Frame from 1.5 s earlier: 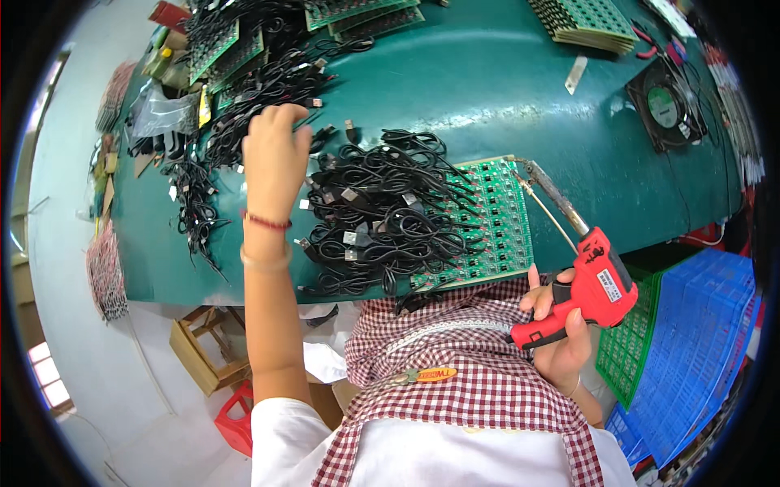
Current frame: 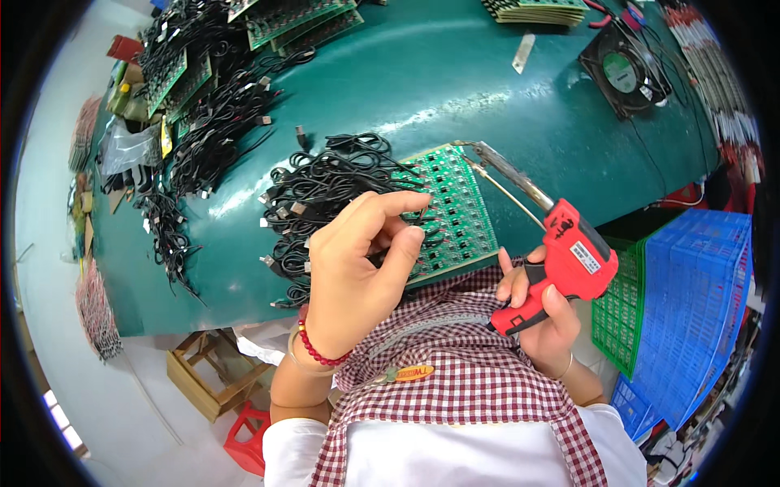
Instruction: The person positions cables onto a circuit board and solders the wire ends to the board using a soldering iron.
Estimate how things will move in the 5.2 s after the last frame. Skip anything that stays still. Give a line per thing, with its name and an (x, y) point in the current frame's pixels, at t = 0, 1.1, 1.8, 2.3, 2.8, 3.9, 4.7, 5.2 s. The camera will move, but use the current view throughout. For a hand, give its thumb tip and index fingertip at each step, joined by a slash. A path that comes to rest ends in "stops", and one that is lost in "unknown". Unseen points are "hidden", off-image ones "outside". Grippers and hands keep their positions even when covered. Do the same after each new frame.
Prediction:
red soldering gun: (570, 243) (560, 308) (569, 309) (560, 316) (555, 320) (563, 317) (603, 278) (615, 270)
black USB cable: (290, 60) (290, 60) (290, 60) (290, 60) (290, 60) (290, 60) (287, 63) (357, 107)
left hand: (410, 234)/(418, 206) (427, 252)/(429, 246) (431, 250)/(429, 248) (429, 253)/(434, 245) (433, 255)/(432, 250) (436, 251)/(431, 249) (277, 77)/(273, 62) (334, 62)/(336, 61)
right hand: (554, 288)/(533, 252) (544, 346)/(539, 323) (551, 344)/(542, 334) (542, 351)/(536, 339) (534, 354)/(530, 351) (542, 351)/(535, 323) (586, 309)/(575, 279) (597, 294)/(587, 269)

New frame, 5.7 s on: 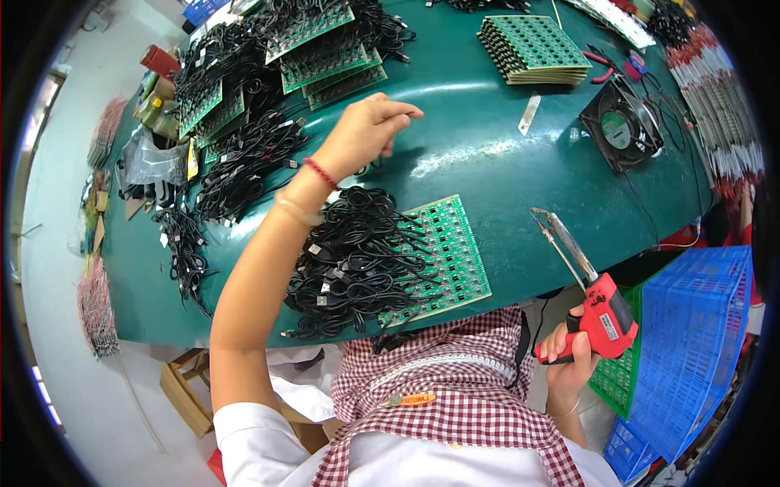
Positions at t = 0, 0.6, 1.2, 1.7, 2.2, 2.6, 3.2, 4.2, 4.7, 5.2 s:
red soldering gun: (603, 307) (592, 298) (576, 297) (527, 289) (537, 276) (523, 282) (531, 280) (581, 317) (552, 356) (548, 361)
black USB cable: (377, 158) (397, 297) (435, 356) (475, 333) (468, 326) (472, 336) (466, 327) hidden hidden hidden
left hand: (403, 126)/(415, 121) (421, 248)/(437, 238) (474, 312)/(473, 297) (477, 337)/(472, 331) (464, 329)/(466, 328) (467, 334)/(469, 333) (461, 331)/(456, 325) (432, 316)/(431, 314) (436, 298)/(435, 296) (437, 299)/(436, 297)
right hand: (584, 333)/(575, 309) (574, 328)/(562, 302) (545, 330)/(539, 297) (492, 326)/(492, 310) (493, 323)/(495, 303) (484, 331)/(484, 323) (487, 326)/(488, 317) (558, 349)/(558, 314) (529, 384)/(529, 380) (524, 389)/(527, 383)

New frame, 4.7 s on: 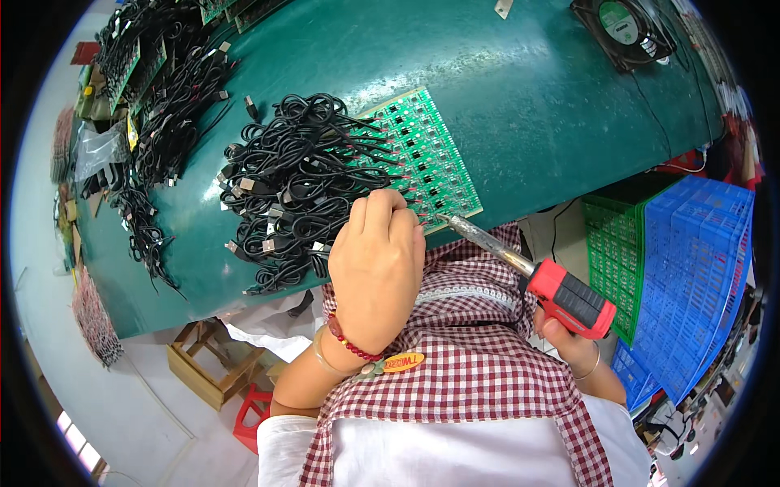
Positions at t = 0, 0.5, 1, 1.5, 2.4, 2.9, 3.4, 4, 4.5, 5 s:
red soldering gun: (561, 290) (556, 294) (569, 296) (562, 304) (552, 300) (563, 294) (630, 216) (643, 171) (647, 164) (642, 139)
black USB cable: hidden hidden hidden hidden hidden hidden hidden (251, 108) (268, 81) (261, 81)
black USB cable: hidden hidden hidden hidden hidden hidden hidden (278, 47) (293, 34) (293, 34)
left hand: (412, 226)/(409, 224) (413, 227)/(411, 225) (413, 225)/(410, 222) (416, 232)/(414, 227) (418, 223)/(415, 219) (418, 223)/(414, 221) (420, 229)/(416, 208) (253, 48)/(244, 28) (365, 60)/(372, 34) (347, 65)/(357, 54)
right hand: (537, 325)/(535, 317) (530, 329)/(533, 320) (538, 330)/(540, 327) (532, 336)/(533, 332) (523, 333)/(523, 329) (535, 326)/(530, 315) (614, 251)/(593, 215) (630, 202)/(606, 172) (634, 192)/(608, 167) (629, 172)/(601, 149)

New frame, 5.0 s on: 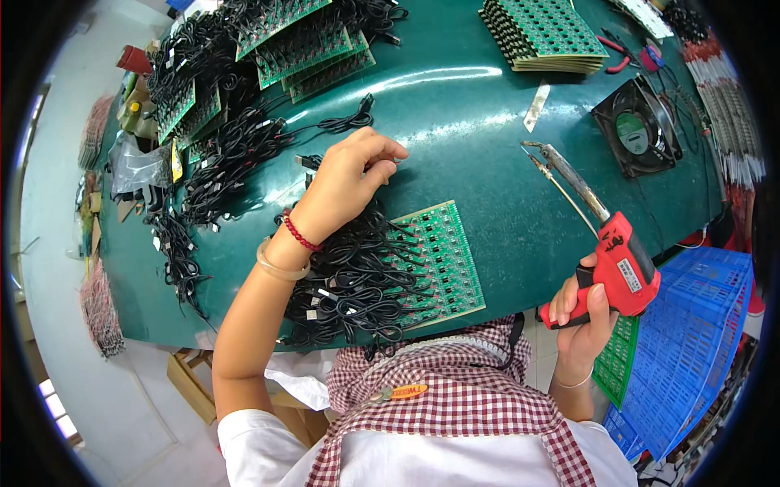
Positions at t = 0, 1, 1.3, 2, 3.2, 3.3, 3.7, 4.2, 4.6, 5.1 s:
red soldering gun: (622, 253) (616, 265) (593, 270) (547, 283) (554, 293) (549, 296) (538, 305) (554, 305) (583, 296) (597, 291)
black USB cable: (314, 164) (356, 199) (355, 199) (355, 197) (355, 197) (354, 198) (354, 198) (357, 198) (367, 204) (367, 204)
black USB cable: (345, 122) (345, 122) (345, 122) (345, 122) (345, 122) (345, 122) (345, 122) (345, 122) (361, 135) (384, 156)
left hand: (390, 163)/(399, 154) (436, 211)/(432, 199) (432, 213)/(423, 208) (432, 212)/(420, 209) (434, 213)/(430, 209) (433, 213)/(430, 209) (435, 213)/(433, 209) (438, 213)/(436, 209) (391, 125)/(375, 126) (402, 80)/(400, 74)
right hand: (604, 282)/(587, 258) (595, 292)/(582, 267) (577, 300)/(565, 276) (528, 316)/(527, 295) (530, 325)/(530, 297) (526, 328)/(526, 301) (513, 334)/(516, 316) (526, 332)/(528, 300) (555, 321)/(553, 291) (570, 313)/(567, 287)

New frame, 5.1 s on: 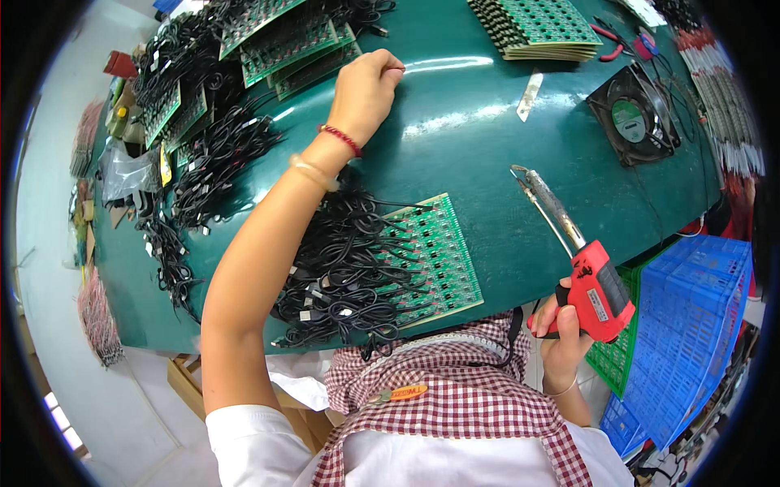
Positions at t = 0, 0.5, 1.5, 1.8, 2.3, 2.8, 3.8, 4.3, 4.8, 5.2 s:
red soldering gun: (596, 280) (590, 276) (564, 296) (567, 293) (550, 294) (539, 292) (548, 302) (536, 308) (544, 309) (578, 290)
black USB cable: (377, 152) (406, 177) (356, 192) (353, 189) (350, 189) (349, 188) (347, 187) (347, 188) (354, 185) (346, 183)
left hand: (392, 72)/(390, 66) (422, 175)/(429, 157) (429, 220)/(437, 212) (428, 217)/(440, 207) (426, 217)/(423, 211) (429, 216)/(427, 212) (426, 222)/(424, 217) (429, 223)/(429, 218) (431, 223)/(431, 218) (421, 205)/(417, 200)
right hand: (570, 304)/(565, 277) (565, 303)/(560, 273) (539, 326)/(538, 294) (543, 323)/(541, 292) (527, 325)/(524, 309) (519, 324)/(519, 302) (523, 332)/(519, 316) (510, 338)/(507, 323) (517, 338)/(521, 309) (552, 316)/(549, 290)

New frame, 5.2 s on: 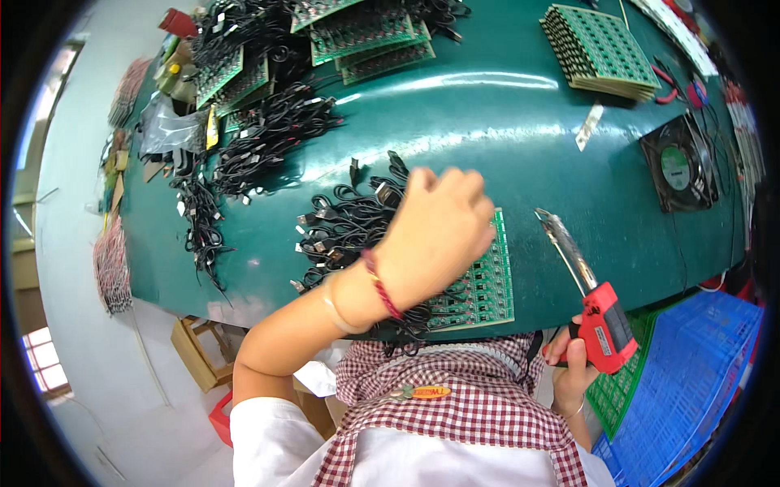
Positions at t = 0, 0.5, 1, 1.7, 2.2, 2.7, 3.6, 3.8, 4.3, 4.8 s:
red soldering gun: (602, 319) (614, 313) (621, 313) (625, 316) (617, 318) (600, 327) (561, 327) (565, 328) (562, 327) (568, 329)
black USB cable: hidden (372, 83) (505, 92) stops
black USB cable: hidden (368, 97) (482, 123) stops
black USB cable: hidden hidden (427, 135) (449, 114) (453, 178) (459, 182) stops
left hand: (471, 211)/(467, 206) (406, 144)/(414, 134) (427, 103)/(415, 87) (449, 120)/(452, 110) (492, 230)/(509, 219) (474, 237)/(486, 230) unknown
right hand: (575, 341)/(575, 315) (589, 333)/(589, 309) (595, 333)/(595, 310) (600, 333)/(598, 308) (590, 338)/(589, 312) (573, 350)/(574, 324) (537, 353)/(541, 331) stops

